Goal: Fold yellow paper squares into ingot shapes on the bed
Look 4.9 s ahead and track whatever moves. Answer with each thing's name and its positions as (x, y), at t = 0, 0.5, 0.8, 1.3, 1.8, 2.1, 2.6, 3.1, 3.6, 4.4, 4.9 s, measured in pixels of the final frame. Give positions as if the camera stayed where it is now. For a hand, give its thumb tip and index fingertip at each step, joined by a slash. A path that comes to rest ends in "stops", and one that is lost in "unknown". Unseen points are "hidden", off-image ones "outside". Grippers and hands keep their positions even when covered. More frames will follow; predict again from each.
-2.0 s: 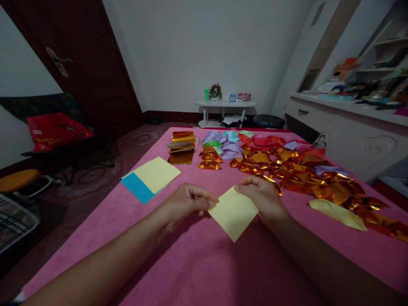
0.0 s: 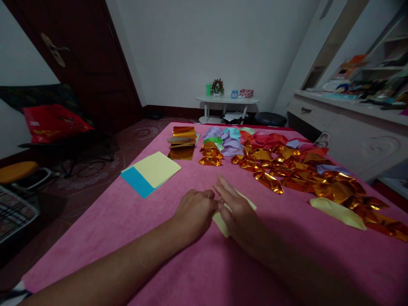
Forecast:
pale yellow paper sheet: (224, 221) (225, 215) (230, 214) (228, 207) (225, 212) (225, 206) (225, 200) (220, 187) (222, 190) (220, 216) (233, 196)
left hand: (215, 208)/(216, 209) (218, 209)/(219, 211) (220, 207)/(222, 194) (222, 192)/(221, 191) (221, 193)/(219, 197) (213, 188)/(210, 193) (212, 184)/(197, 194) (219, 181)/(221, 202) (219, 186)/(219, 197) (228, 195)/(221, 198) (215, 182)/(211, 189)
right hand: (223, 202)/(213, 186) (221, 217)/(218, 188) (231, 186)/(228, 175) (232, 190)/(232, 194) (230, 192)/(226, 199) (233, 188)/(230, 194) (235, 187)/(237, 194) (235, 194)/(228, 190) (246, 179)/(234, 171) (229, 188)/(227, 193) (242, 178)/(246, 186)

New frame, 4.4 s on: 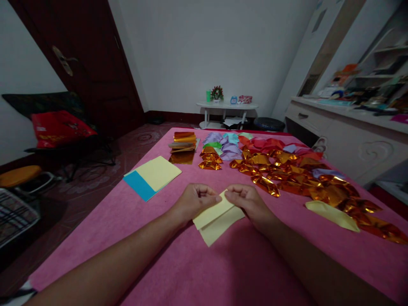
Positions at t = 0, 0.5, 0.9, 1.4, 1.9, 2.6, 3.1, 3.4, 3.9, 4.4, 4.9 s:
pale yellow paper sheet: (219, 218) (231, 199) (233, 197) (229, 200) (213, 191) (208, 199) (210, 202) (213, 196) stops
left hand: (225, 198)/(219, 201) (213, 186)/(209, 192) (217, 198)/(217, 175) (216, 189)/(218, 188) (200, 175)/(204, 184) (204, 189)/(202, 172) (208, 199)/(212, 200) (195, 201)/(206, 204) (206, 197)/(199, 203) (207, 203)/(203, 203) (207, 206)/(202, 203)
right hand: (227, 191)/(225, 196) (240, 182)/(243, 189) (243, 179)/(246, 187) (240, 180)/(239, 188) (235, 191)/(236, 172) (221, 209)/(214, 211) (221, 211)/(216, 216) (224, 198)/(221, 204) (227, 194)/(233, 207) (225, 200)/(227, 190) (223, 200)/(225, 185)

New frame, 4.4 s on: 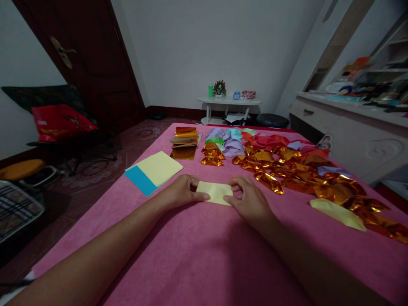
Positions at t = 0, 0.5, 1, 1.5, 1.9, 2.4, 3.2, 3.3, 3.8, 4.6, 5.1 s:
pale yellow paper sheet: (215, 193) (215, 193) (217, 188) (220, 185) (218, 180) (219, 185) (219, 184) (220, 184) (215, 181) (223, 187) (227, 186)
left hand: (209, 199)/(205, 199) (209, 202)/(204, 199) (210, 191)/(209, 188) (217, 194)/(216, 198) (214, 185)/(213, 195) (208, 177)/(209, 198) (215, 188)/(222, 190) (216, 188)/(223, 190) (215, 188)/(219, 187) (215, 190)/(212, 200) (215, 191)/(214, 202)
right hand: (227, 196)/(229, 186) (225, 196)/(228, 181) (227, 195)/(229, 179) (233, 185)/(237, 173) (238, 183)/(243, 179) (231, 189)/(229, 197) (233, 188)/(229, 191) (234, 188)/(229, 189) (232, 189)/(228, 200) (231, 187)/(227, 174) (239, 180)/(244, 195)

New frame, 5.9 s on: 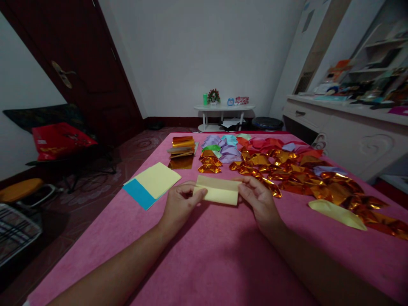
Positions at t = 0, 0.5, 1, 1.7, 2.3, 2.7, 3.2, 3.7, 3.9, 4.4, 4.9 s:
pale yellow paper sheet: (217, 190) (214, 185) (216, 187) (218, 186) (218, 187) (218, 189) (217, 199) (216, 201) (217, 202) (222, 202) (217, 202)
left hand: (206, 190)/(206, 200) (205, 189)/(205, 196) (207, 190)/(207, 194) (206, 189)/(206, 194) (205, 189)/(204, 198) (204, 190)/(202, 199) (204, 199)/(199, 193) (202, 202)/(202, 199) (202, 202)/(204, 204) (218, 198)/(214, 196) (213, 204)/(199, 201)
right hand: (239, 186)/(237, 187) (231, 192)/(232, 183) (230, 192)/(236, 196) (233, 191)/(237, 195) (234, 191)/(238, 195) (232, 192)/(238, 196) (231, 203)/(238, 203) (233, 205)/(234, 205) stops

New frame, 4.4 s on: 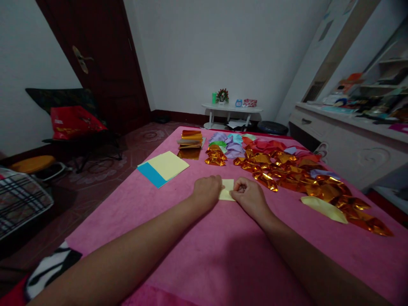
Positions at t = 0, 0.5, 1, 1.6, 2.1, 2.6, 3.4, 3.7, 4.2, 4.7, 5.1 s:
pale yellow paper sheet: (225, 190) (221, 188) (220, 189) (221, 169) (243, 174) (220, 185) (227, 198) (227, 197) (222, 201) (225, 199) (225, 198)
left hand: (221, 186)/(218, 185) (217, 189)/(205, 187) (215, 187)/(204, 182) (214, 173)/(208, 180) (236, 178)/(231, 182) (213, 181)/(212, 183) (217, 199)/(225, 201) (215, 207)/(224, 205) (217, 215)/(218, 215) (220, 210)/(223, 211) (220, 210)/(217, 211)
right hand: (235, 193)/(236, 193) (235, 193)/(235, 192) (235, 192)/(235, 192) (236, 178)/(241, 173) (240, 175)/(238, 181) (236, 178)/(233, 188) (232, 189)/(229, 179) (235, 192)/(231, 194) (238, 215)/(233, 216) (241, 221)/(235, 227) (242, 220)/(235, 226)

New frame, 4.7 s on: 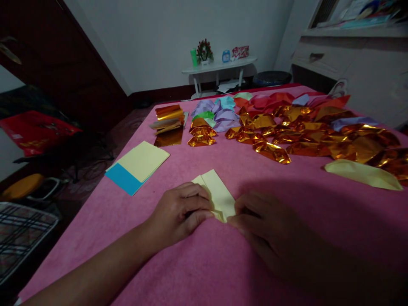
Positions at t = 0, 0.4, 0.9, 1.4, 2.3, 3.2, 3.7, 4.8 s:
left hand: (212, 213)/(217, 213) (212, 212)/(208, 214) (210, 212)/(205, 215) (210, 216)/(214, 217) (208, 211)/(204, 215) (203, 211)/(210, 207) (203, 211)/(197, 217) (213, 218)/(218, 215)
right hand: (243, 224)/(235, 233) (243, 223)/(235, 230) (241, 221)/(234, 229) (241, 221)/(235, 230) (241, 220)/(233, 226) (238, 222)/(224, 223) (237, 224)/(221, 222) (243, 206)/(225, 208)

